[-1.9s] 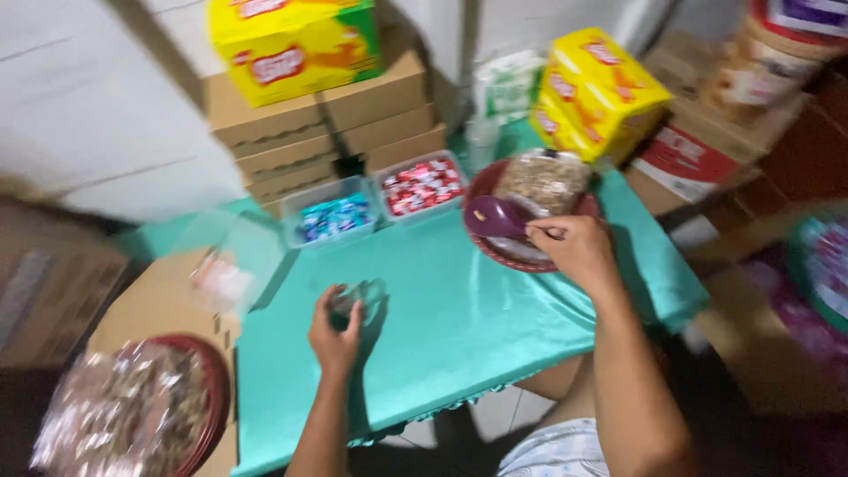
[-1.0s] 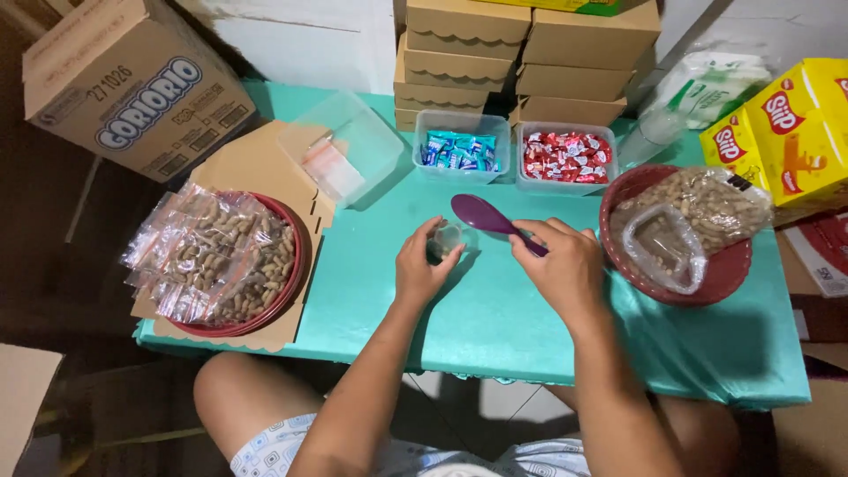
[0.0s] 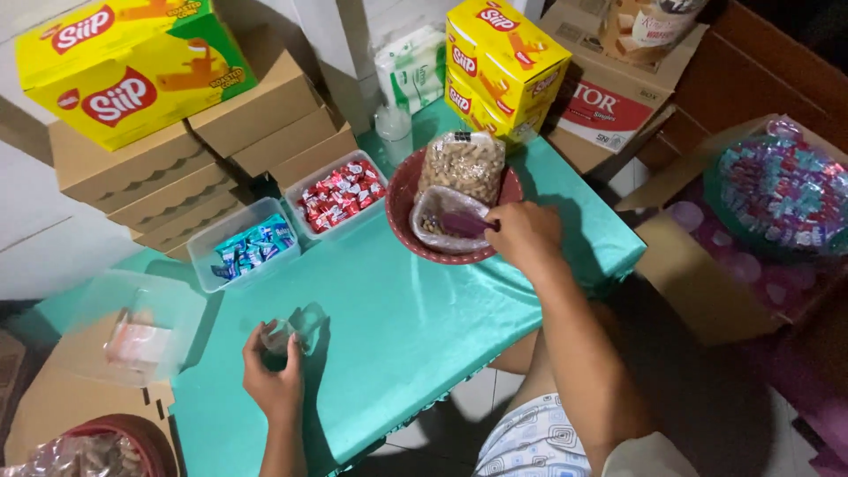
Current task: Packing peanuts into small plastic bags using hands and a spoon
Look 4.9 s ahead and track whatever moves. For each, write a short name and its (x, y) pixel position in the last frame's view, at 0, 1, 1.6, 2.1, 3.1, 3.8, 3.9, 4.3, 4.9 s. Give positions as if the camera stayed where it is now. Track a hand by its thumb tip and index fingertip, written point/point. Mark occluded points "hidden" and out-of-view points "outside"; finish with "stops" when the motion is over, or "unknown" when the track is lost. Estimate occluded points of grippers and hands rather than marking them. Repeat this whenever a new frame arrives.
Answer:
purple plastic spoon: (482, 225) (478, 219) (470, 227) (467, 223) (477, 216) (477, 213) (477, 213) (460, 212) (287, 320)
right hand: (488, 231)/(487, 223) (477, 230)/(479, 213) (473, 232)/(472, 228) (469, 231)/(469, 215) (481, 222)/(482, 217) (483, 221)/(482, 219) (482, 222)/(480, 221) (476, 225)/(471, 212) (301, 322)/(300, 316)

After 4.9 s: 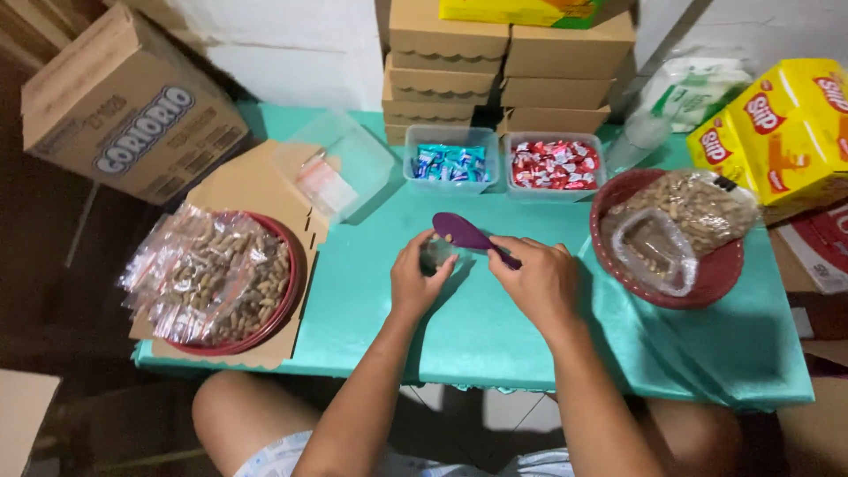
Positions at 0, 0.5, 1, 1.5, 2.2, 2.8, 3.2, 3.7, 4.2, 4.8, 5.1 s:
purple plastic spoon: (480, 240) (489, 239) (669, 225) (678, 268) (686, 267) (697, 267) (706, 265) (671, 245) (498, 233) (532, 232) (666, 240)
right hand: (492, 249)/(490, 244) (504, 251)/(499, 245) (671, 241)/(680, 233) (684, 276)/(686, 267) (689, 272)/(678, 272) (704, 272)/(697, 269) (711, 272)/(704, 268) (683, 256)/(673, 250) (513, 247)/(513, 238) (547, 247)/(545, 235) (675, 263)/(684, 249)

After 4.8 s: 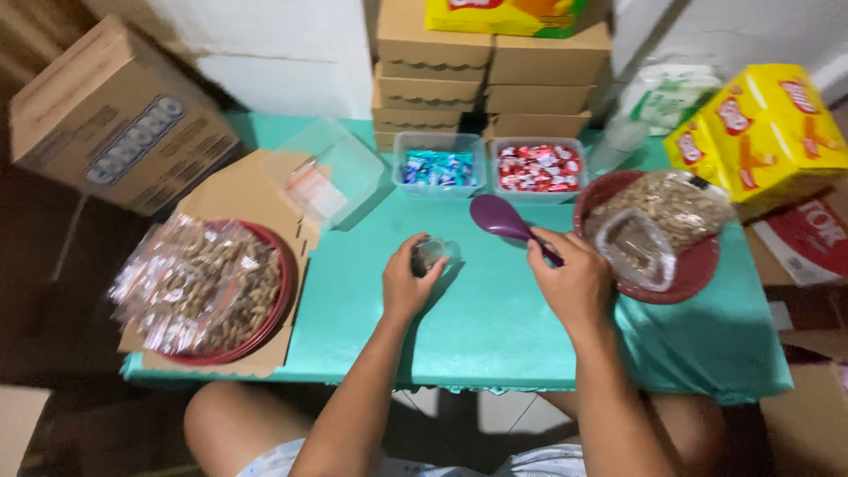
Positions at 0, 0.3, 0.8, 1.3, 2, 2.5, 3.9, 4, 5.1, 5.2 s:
purple plastic spoon: (518, 229) (645, 234) (659, 256) (639, 246) (653, 257) (675, 258) (474, 239) (504, 232) (641, 261) (649, 262)
right hand: (533, 244)/(531, 231) (655, 256)/(662, 243) (663, 269)/(666, 254) (645, 256)/(645, 245) (658, 262)/(682, 282) (681, 262)/(666, 267) (488, 256)/(486, 243) (517, 250)/(517, 235) (646, 266)/(642, 261) (653, 266)/(648, 263)

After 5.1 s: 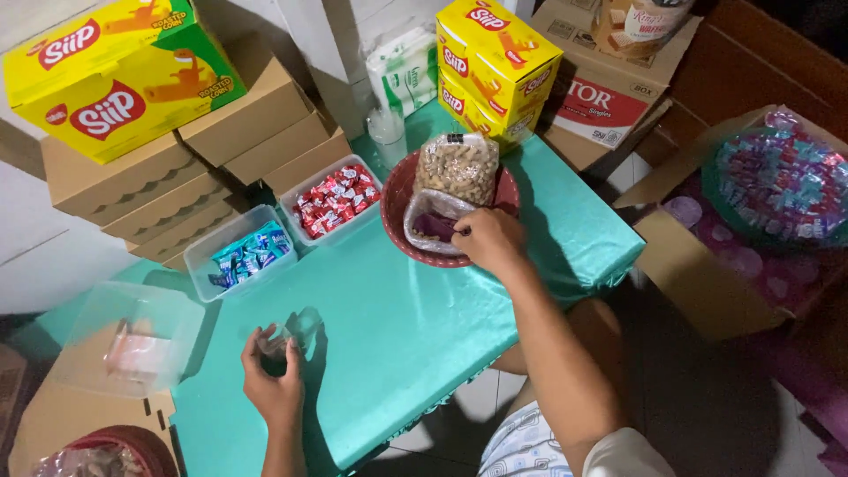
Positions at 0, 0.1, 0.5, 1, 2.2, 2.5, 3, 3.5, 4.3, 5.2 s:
purple plastic spoon: (452, 232) (454, 231) (466, 224) (471, 222) (379, 245) (319, 283) (273, 329) (384, 230) (453, 225) (467, 220)
right hand: (455, 236)/(456, 229) (457, 235)/(457, 230) (466, 231)/(467, 228) (472, 230)/(473, 224) (389, 259)/(382, 247) (324, 298)/(323, 288) (271, 338)/(276, 328) (389, 242)/(386, 226) (453, 231)/(457, 220) (469, 224)/(470, 221)

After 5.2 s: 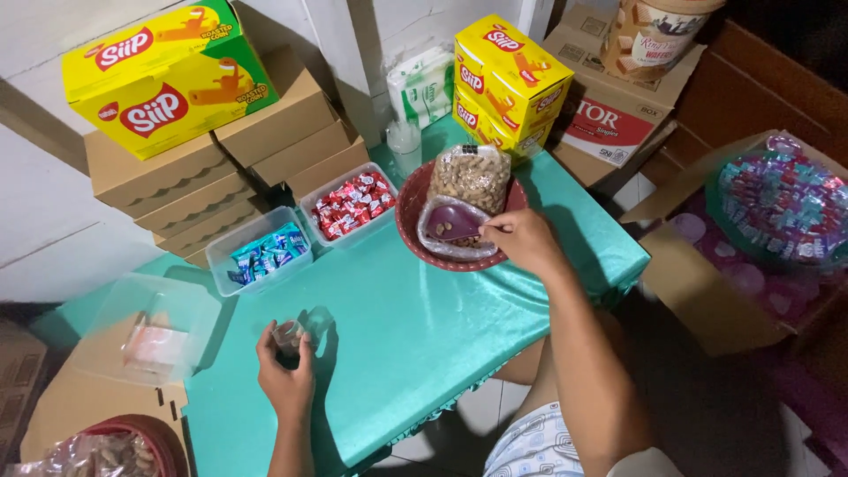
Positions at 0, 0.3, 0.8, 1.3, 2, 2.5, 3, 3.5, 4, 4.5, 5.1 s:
purple plastic spoon: (478, 227) (476, 223) (362, 264) (304, 316) (473, 218) (482, 236) (486, 244) (487, 257) stops
left hand: (304, 338)/(274, 323) (302, 339)/(274, 325) (307, 339)/(268, 329) (303, 341)/(264, 328) (308, 338)/(268, 329) (293, 357)/(275, 325) (287, 350)/(266, 332) (277, 342)/(259, 334) (276, 348)/(257, 334) (263, 346)/(250, 337) (287, 352)/(286, 333)
right hand: (481, 230)/(482, 227) (479, 227)/(482, 229) (367, 279)/(365, 271) (303, 332)/(301, 323) (482, 233)/(481, 222) (497, 248)/(493, 234) (419, 256)/(415, 248) (292, 337)/(291, 314) (296, 326)/(289, 327) (282, 350)/(283, 334) (290, 340)/(285, 332)

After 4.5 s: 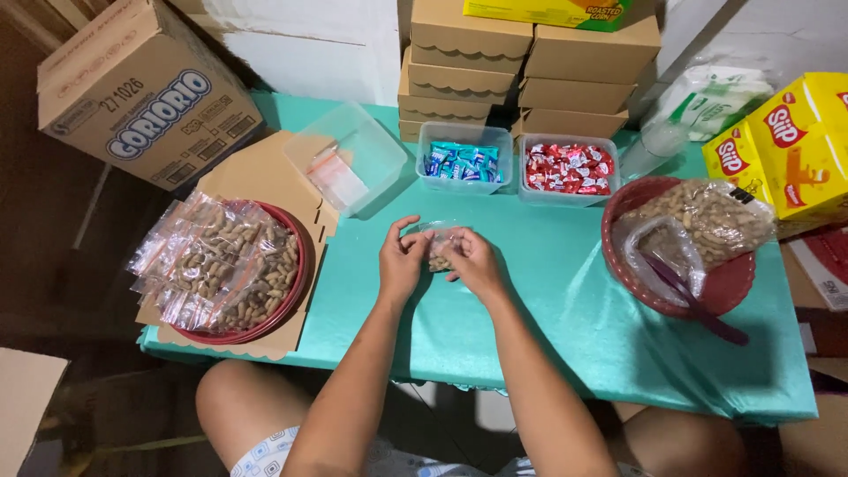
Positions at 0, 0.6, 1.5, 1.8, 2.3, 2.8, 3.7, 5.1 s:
left hand: (428, 234)/(419, 220) (452, 255)/(463, 239) (442, 249)/(448, 235) (442, 250)/(449, 234) (446, 255)/(444, 225) (441, 253)/(439, 224) (442, 249)/(437, 228) (432, 242)/(425, 222)
right hand: (440, 249)/(444, 237) (447, 245)/(445, 235) (450, 243)/(451, 234) (454, 239)/(453, 235) (454, 241)/(452, 240) (451, 243)/(450, 243) (457, 240)/(454, 241) (441, 255)/(449, 240)

